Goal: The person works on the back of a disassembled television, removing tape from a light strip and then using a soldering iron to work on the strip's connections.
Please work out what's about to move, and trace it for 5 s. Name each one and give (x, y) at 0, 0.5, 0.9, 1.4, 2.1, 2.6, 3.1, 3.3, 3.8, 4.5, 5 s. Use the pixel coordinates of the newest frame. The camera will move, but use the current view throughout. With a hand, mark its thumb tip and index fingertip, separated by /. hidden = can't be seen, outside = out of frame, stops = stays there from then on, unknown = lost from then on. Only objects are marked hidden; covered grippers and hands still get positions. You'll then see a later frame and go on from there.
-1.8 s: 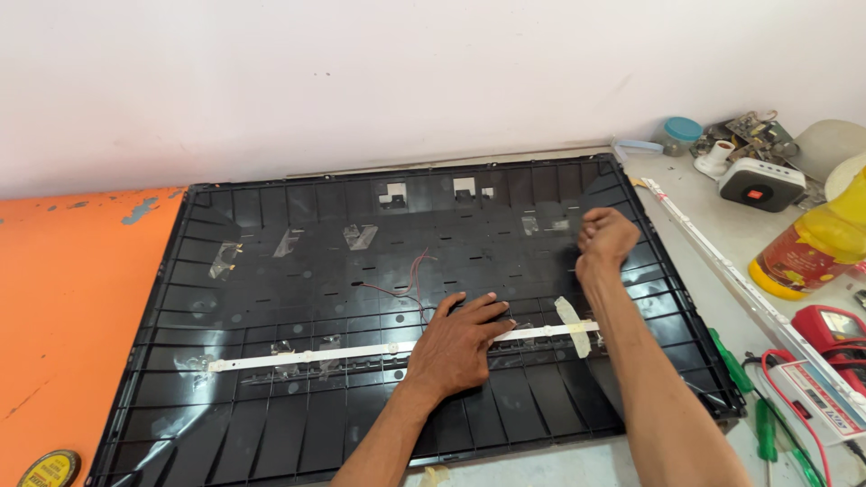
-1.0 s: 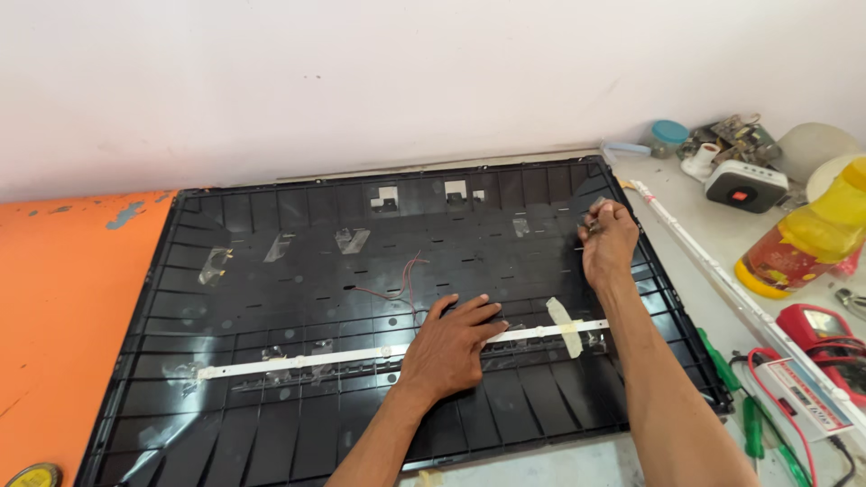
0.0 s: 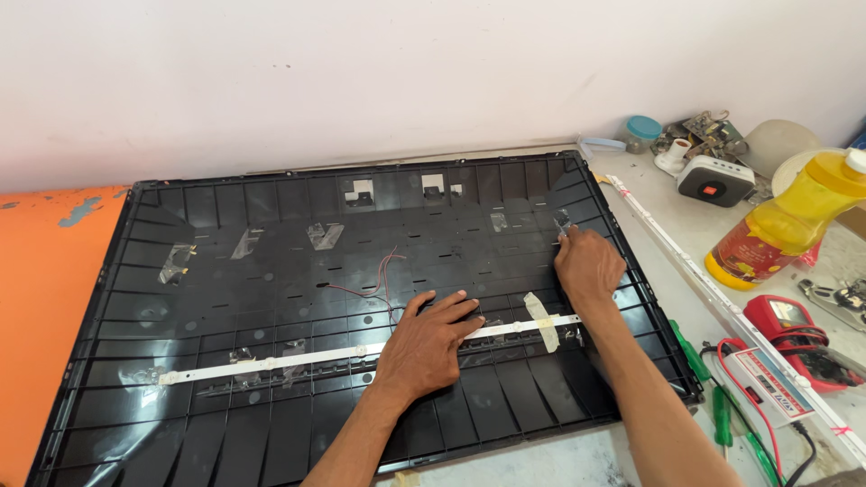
right hand: (562, 238)/(571, 238) (565, 232)/(567, 232) (560, 238)/(577, 226) (559, 230)/(562, 233) (554, 223)/(566, 212) (553, 222)/(561, 211) (560, 212)/(563, 211) (560, 213)/(565, 212) (565, 213)/(564, 207) (562, 213)/(564, 212) (557, 216)/(559, 215)

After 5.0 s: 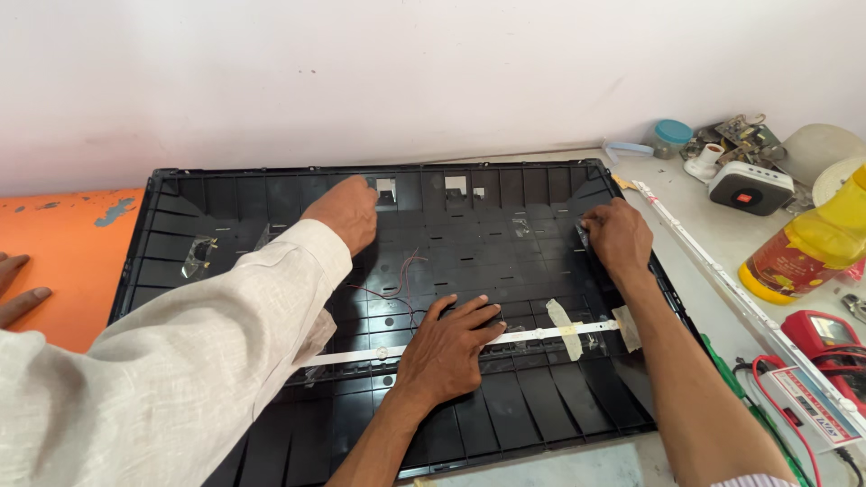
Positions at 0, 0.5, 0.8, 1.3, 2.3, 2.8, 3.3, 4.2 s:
clear tape piece: (583, 230) (592, 229) (622, 211) hidden hidden hidden hidden hidden
right hand: (586, 221)/(588, 220) (596, 219)/(596, 218) (627, 189)/(616, 206) (564, 212)/(555, 219) (523, 217)/(526, 218) (531, 220)/(533, 218) (525, 221)/(526, 220) (528, 229)/(526, 219)

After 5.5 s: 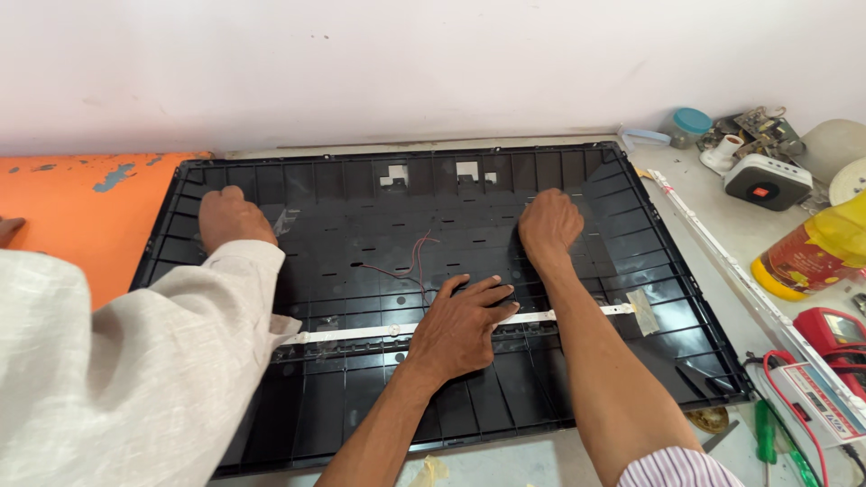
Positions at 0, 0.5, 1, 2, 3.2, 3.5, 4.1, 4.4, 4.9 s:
small clear tape piece: hidden (537, 207) (538, 207) (642, 286) hidden hidden hidden hidden hidden
long masking tape strip: (578, 315) (578, 315) (578, 315) (578, 315) (624, 312) (714, 334) (692, 329) (682, 327) (667, 324)
short wide masking tape piece: (643, 311) (643, 311) (643, 311) (643, 311) (643, 311) (643, 311) (639, 306) (636, 299) (669, 321)
left hand: (483, 326)/(510, 311) (484, 329)/(511, 313) (489, 327)/(508, 291) (492, 326)/(515, 297) (480, 329)/(524, 320) stops
right hand: (534, 204)/(542, 210) (548, 200)/(547, 200) (537, 204)/(541, 206) (608, 291)/(611, 280) (643, 301)/(636, 294) (734, 285)/(726, 311) (636, 297)/(647, 293) (640, 293)/(643, 294) (664, 300)/(653, 291)

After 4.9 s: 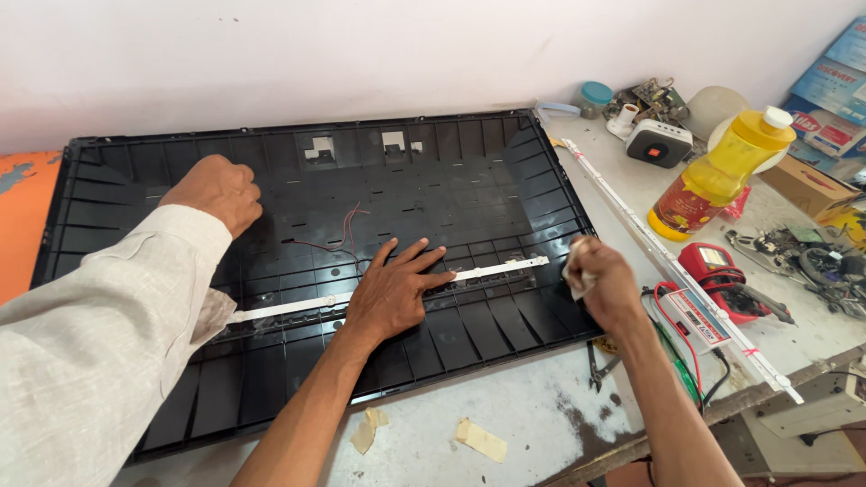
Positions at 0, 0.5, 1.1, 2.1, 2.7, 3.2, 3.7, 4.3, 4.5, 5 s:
long masking tape strip: (576, 271) (566, 269) hidden hidden hidden hidden (582, 261) (535, 270) (523, 272) (536, 218)
short wide masking tape piece: (576, 266) (567, 266) hidden hidden hidden hidden hidden (535, 271) (522, 272) (531, 214)
right hand: (574, 251)/(565, 244) (569, 271)/(573, 262) (537, 277)/(540, 276) (548, 270)/(519, 271) (538, 274)/(533, 267) (554, 275)/(557, 272) (557, 262)/(573, 271) (538, 274)/(532, 262) (532, 275)/(525, 266) (528, 228)/(529, 214)

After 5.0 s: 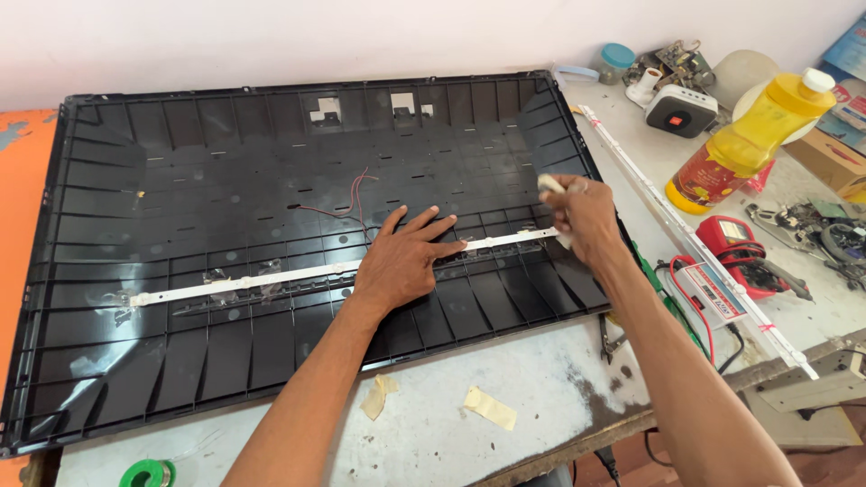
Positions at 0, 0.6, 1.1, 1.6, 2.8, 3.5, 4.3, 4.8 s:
long masking tape strip: (552, 189) (550, 229) (600, 224) (598, 226) (583, 230) (586, 237) hidden hidden
short wide masking tape piece: (549, 184) (546, 222) (600, 212) (596, 214) (577, 221) (587, 233) hidden hidden
flat masking tape scrap: (490, 407) (490, 407) (490, 407) (490, 407) (490, 407) (490, 407) (471, 407) (468, 427)
left hand: (427, 259)/(464, 246) (444, 270)/(459, 253) (536, 252)/(544, 243) (539, 238)/(542, 238) (526, 199)/(525, 199) (581, 223)/(587, 209) (416, 439)/(411, 402) (360, 458)/(390, 399)
right hand: (544, 200)/(545, 185) (546, 240)/(556, 214) (579, 227)/(600, 210) (579, 230)/(598, 214) (567, 231)/(582, 217) (597, 200)/(584, 214) (482, 421)/(482, 399) (479, 387)/(479, 373)

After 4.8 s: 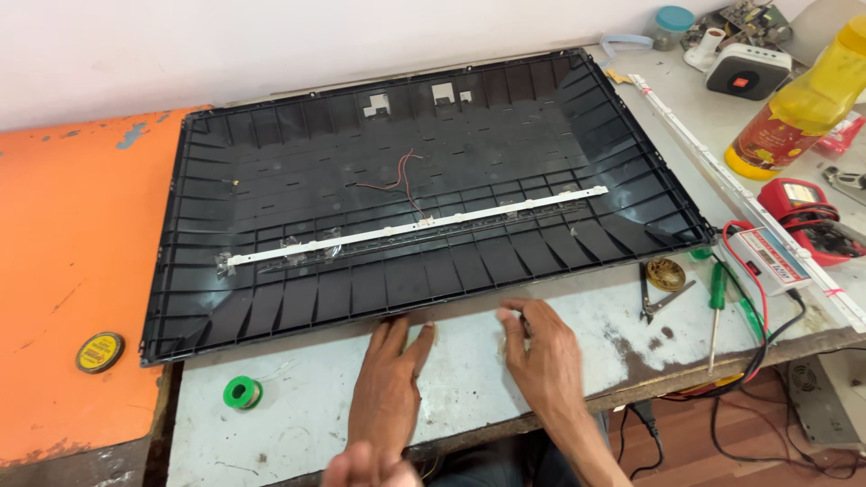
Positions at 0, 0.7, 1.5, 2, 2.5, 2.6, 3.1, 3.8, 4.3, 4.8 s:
long masking tape strip: hidden (509, 353) (404, 421) (315, 432) hidden hidden hidden hidden hidden hidden
short wide masking tape piece: hidden (520, 365) (404, 427) hidden hidden hidden hidden hidden hidden hidden
flat masking tape scrap: (494, 354) (486, 374) (406, 421) hidden hidden hidden hidden hidden hidden hidden
left hand: (404, 369)/(428, 326) (420, 360)/(416, 343) (333, 387)/(339, 362) (287, 375)/(315, 363) (318, 287)/(312, 269) (357, 281)/(353, 270) (510, 225)/(516, 199) (504, 205)/(510, 205) (502, 209)/(506, 209) (503, 210)/(503, 208)
right hand: (502, 318)/(504, 310) (514, 328)/(506, 332) (391, 374)/(374, 369) (371, 469)/(277, 363) (473, 272)/(465, 257) (493, 275)/(488, 261) (548, 279)/(544, 266) (548, 278)/(540, 267) (543, 275)/(537, 263) (527, 248)/(523, 210)

